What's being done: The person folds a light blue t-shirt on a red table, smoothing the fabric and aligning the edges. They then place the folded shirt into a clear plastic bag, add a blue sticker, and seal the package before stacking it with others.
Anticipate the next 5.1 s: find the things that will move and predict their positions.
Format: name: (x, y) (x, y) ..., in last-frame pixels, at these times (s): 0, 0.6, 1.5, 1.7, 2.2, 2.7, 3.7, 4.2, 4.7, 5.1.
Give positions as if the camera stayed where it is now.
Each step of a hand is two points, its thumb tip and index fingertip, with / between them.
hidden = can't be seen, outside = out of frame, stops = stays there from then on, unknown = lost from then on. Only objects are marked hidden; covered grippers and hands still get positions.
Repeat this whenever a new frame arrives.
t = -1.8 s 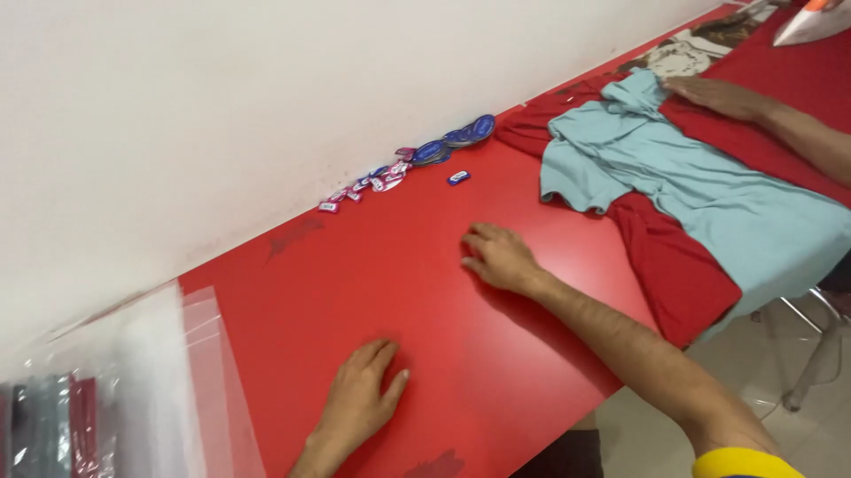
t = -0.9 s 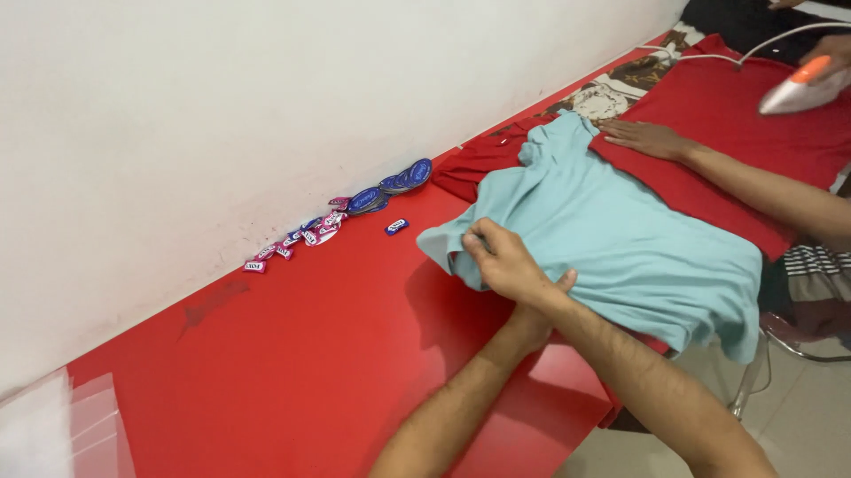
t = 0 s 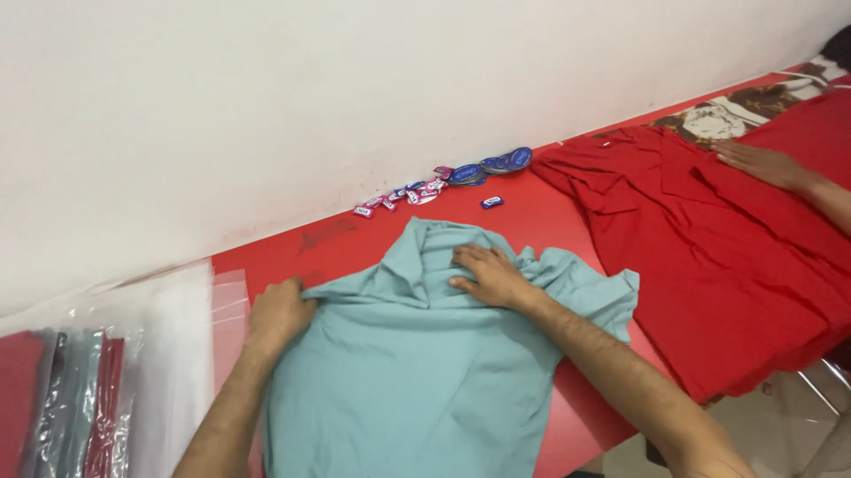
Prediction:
light blue t-shirt: (419, 365) (430, 349) (408, 348) (407, 354) (417, 380) (410, 320) (428, 310) (422, 314) (423, 316) (446, 284)
small blue label tag: (492, 202) (471, 197) (443, 192) (435, 199) stops
left hand: (305, 301)/(299, 300) (358, 405)/(315, 368) (281, 422)/(279, 419) (276, 414)/(272, 397) (277, 380)/(285, 360) (315, 330)/(301, 314) (346, 317)/(325, 296) (341, 305)/(314, 290) (523, 260)/(526, 240) (576, 228)/(554, 206)
right hand: (450, 282)/(452, 263) (481, 201)/(480, 199) (451, 192)/(446, 194) (440, 236)/(425, 203) (545, 281)/(561, 290) (517, 218)/(527, 214) (477, 210)/(491, 192) (498, 259)/(507, 233) (596, 354)/(612, 338) (640, 392)/(638, 371)

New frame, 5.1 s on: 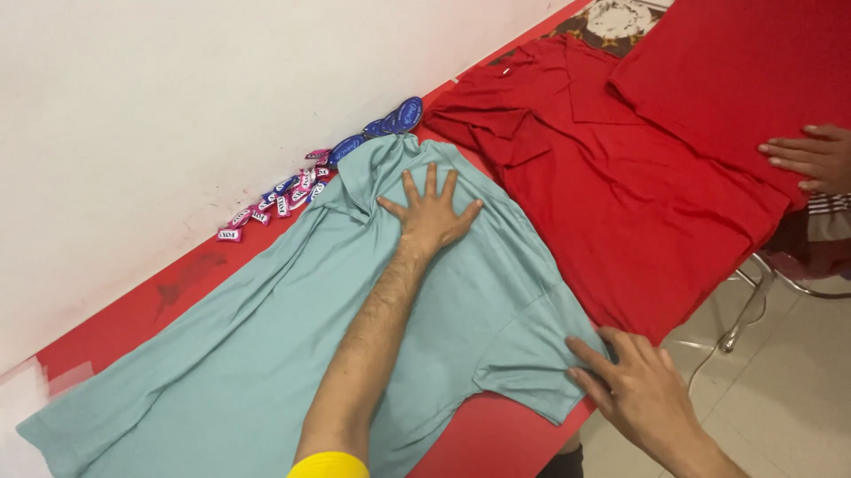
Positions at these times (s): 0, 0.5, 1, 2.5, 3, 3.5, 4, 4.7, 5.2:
light blue t-shirt: (332, 325) (332, 320) (330, 317) (366, 332) (382, 309) (370, 296) (356, 301) (333, 339) (340, 343)
left hand: (479, 201)/(452, 174) (525, 231)/(533, 213) (515, 220)/(523, 207) (319, 290)/(296, 266) (184, 362)/(168, 370) (191, 358)/(163, 349) (250, 438)/(223, 397) outside outside
right hand: (576, 374)/(571, 347) (571, 287)/(575, 269) (596, 350)/(600, 342) (443, 236)/(450, 206) (384, 211)/(398, 180) (388, 243)/(398, 210) (411, 338)/(400, 293) (608, 420)/(576, 414) outside/(534, 414)

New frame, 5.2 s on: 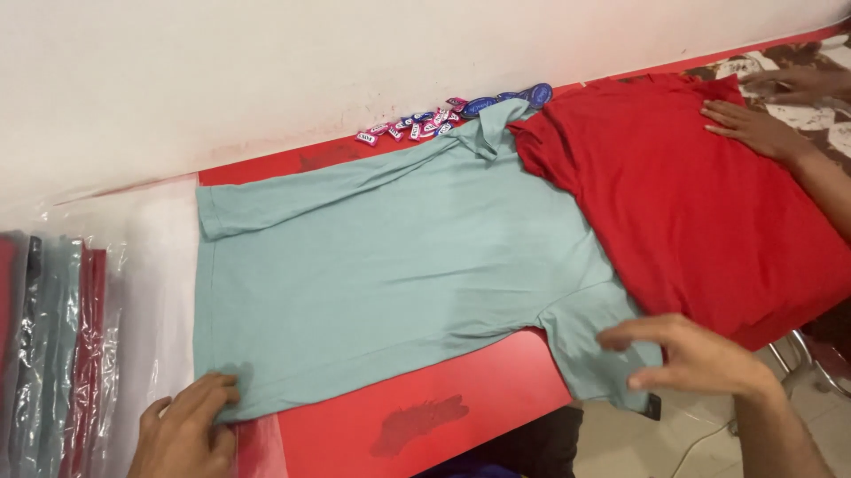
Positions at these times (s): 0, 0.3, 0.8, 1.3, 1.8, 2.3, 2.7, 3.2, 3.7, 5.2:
light blue t-shirt: (412, 266) (407, 267) (407, 267) (407, 267) (416, 262) (419, 263) (420, 243) (436, 221) (433, 216) (398, 246)
red t-shirt: (691, 199) (695, 203) (729, 188) (712, 182) stops
left hand: (216, 440)/(237, 399) (306, 344)/(305, 315) (309, 332)/(306, 306) (333, 406)/(322, 369) (245, 416)/(256, 395) (227, 398)/(242, 394) (224, 303)/(228, 298) (218, 293)/(212, 277) (213, 280)/(197, 277) (496, 152)/(491, 153)
right hand: (629, 388)/(601, 342) (551, 195)/(571, 168) (677, 139)/(675, 134) (628, 239)/(637, 245) (651, 389)/(627, 344) (672, 327)/(648, 318) (612, 175)/(597, 180) unknown

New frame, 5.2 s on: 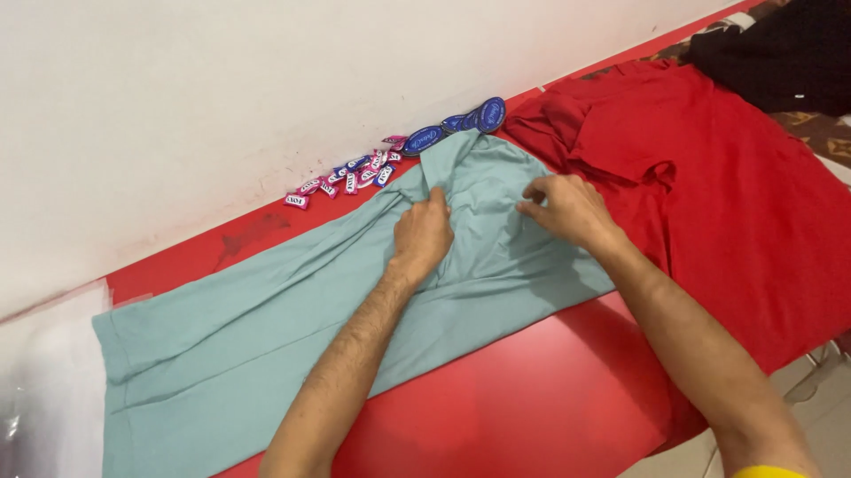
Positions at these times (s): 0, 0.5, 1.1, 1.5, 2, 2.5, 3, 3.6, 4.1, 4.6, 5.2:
light blue t-shirt: (366, 305) (357, 306) (360, 308) (364, 301) (369, 306) (384, 292) (399, 279) (420, 353) (422, 349) (421, 360) (425, 344)
left hand: (444, 211)/(440, 211) (435, 228)/(430, 205) (451, 289)/(463, 282) (468, 318)/(466, 303) (477, 312)/(456, 272) (448, 330)/(433, 285) (287, 401)/(267, 356) outside (183, 419)/(197, 398) (160, 423)/(174, 394) (128, 446)/(144, 421)
right hand: (522, 207)/(527, 196) (485, 199)/(486, 182) (551, 268)/(546, 259) (565, 255)/(555, 255) (492, 277)/(495, 242) (529, 270)/(528, 232) (449, 322)/(445, 276) (472, 386)/(463, 335) (440, 231)/(452, 198) (553, 210)/(548, 159) (572, 268)/(546, 249)

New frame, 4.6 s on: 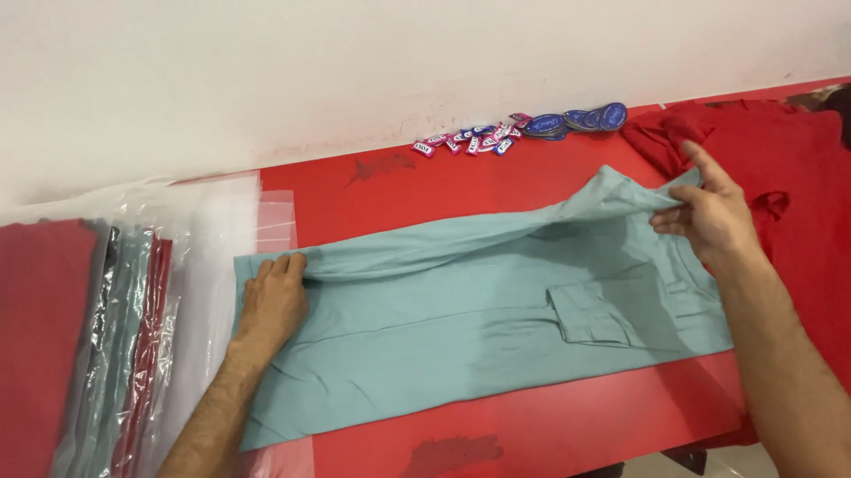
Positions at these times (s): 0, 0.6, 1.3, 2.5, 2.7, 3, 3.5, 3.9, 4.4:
light blue t-shirt: (492, 312) (489, 305) (469, 312) (490, 299) (497, 302) (499, 304) (482, 301) (470, 311) (490, 304)
left hand: (284, 289)/(298, 270) (267, 294)/(283, 278) (373, 312)/(385, 262) (599, 238)/(611, 229) (612, 240)/(625, 227) (622, 252)/(639, 238) (625, 302)/(650, 288) (636, 311)/(638, 256) (441, 274)/(423, 246)
right hand: (672, 193)/(676, 149) (659, 263)/(638, 240) (641, 306)/(630, 288) (659, 200)/(655, 190) (659, 209)/(654, 197) (664, 205)/(658, 196) (677, 197)/(676, 191) (639, 226)/(642, 206) (565, 242)/(579, 208)

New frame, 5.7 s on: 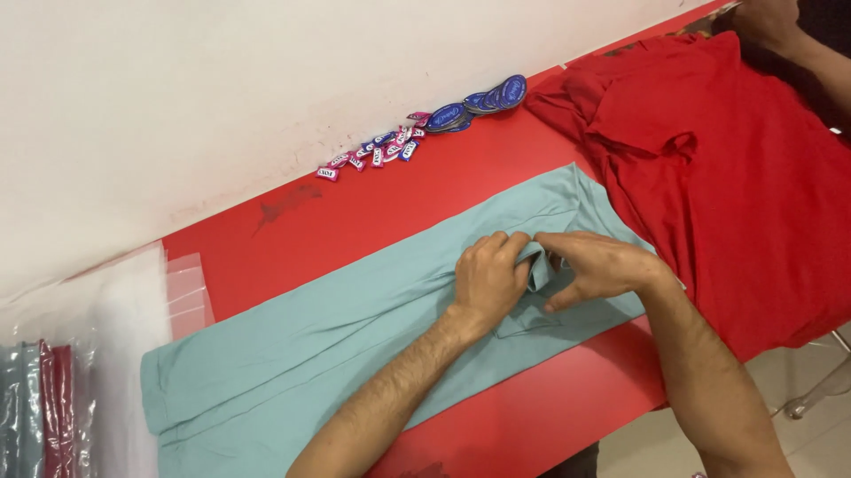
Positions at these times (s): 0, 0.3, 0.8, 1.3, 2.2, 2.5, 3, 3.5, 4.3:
left hand: (525, 258)/(524, 249) (500, 270)/(516, 245) (492, 297)/(509, 283) (473, 235)/(468, 208) (485, 272)/(475, 246) (503, 265)/(484, 233) (507, 275)/(486, 237) stops
right hand: (558, 304)/(529, 257) (591, 240)/(569, 240) (574, 269)/(569, 270) (562, 215)/(560, 220) (562, 233)/(558, 213) (512, 239)/(523, 207) (513, 230)/(523, 204) (513, 206)/(536, 181) (484, 229)/(500, 200)

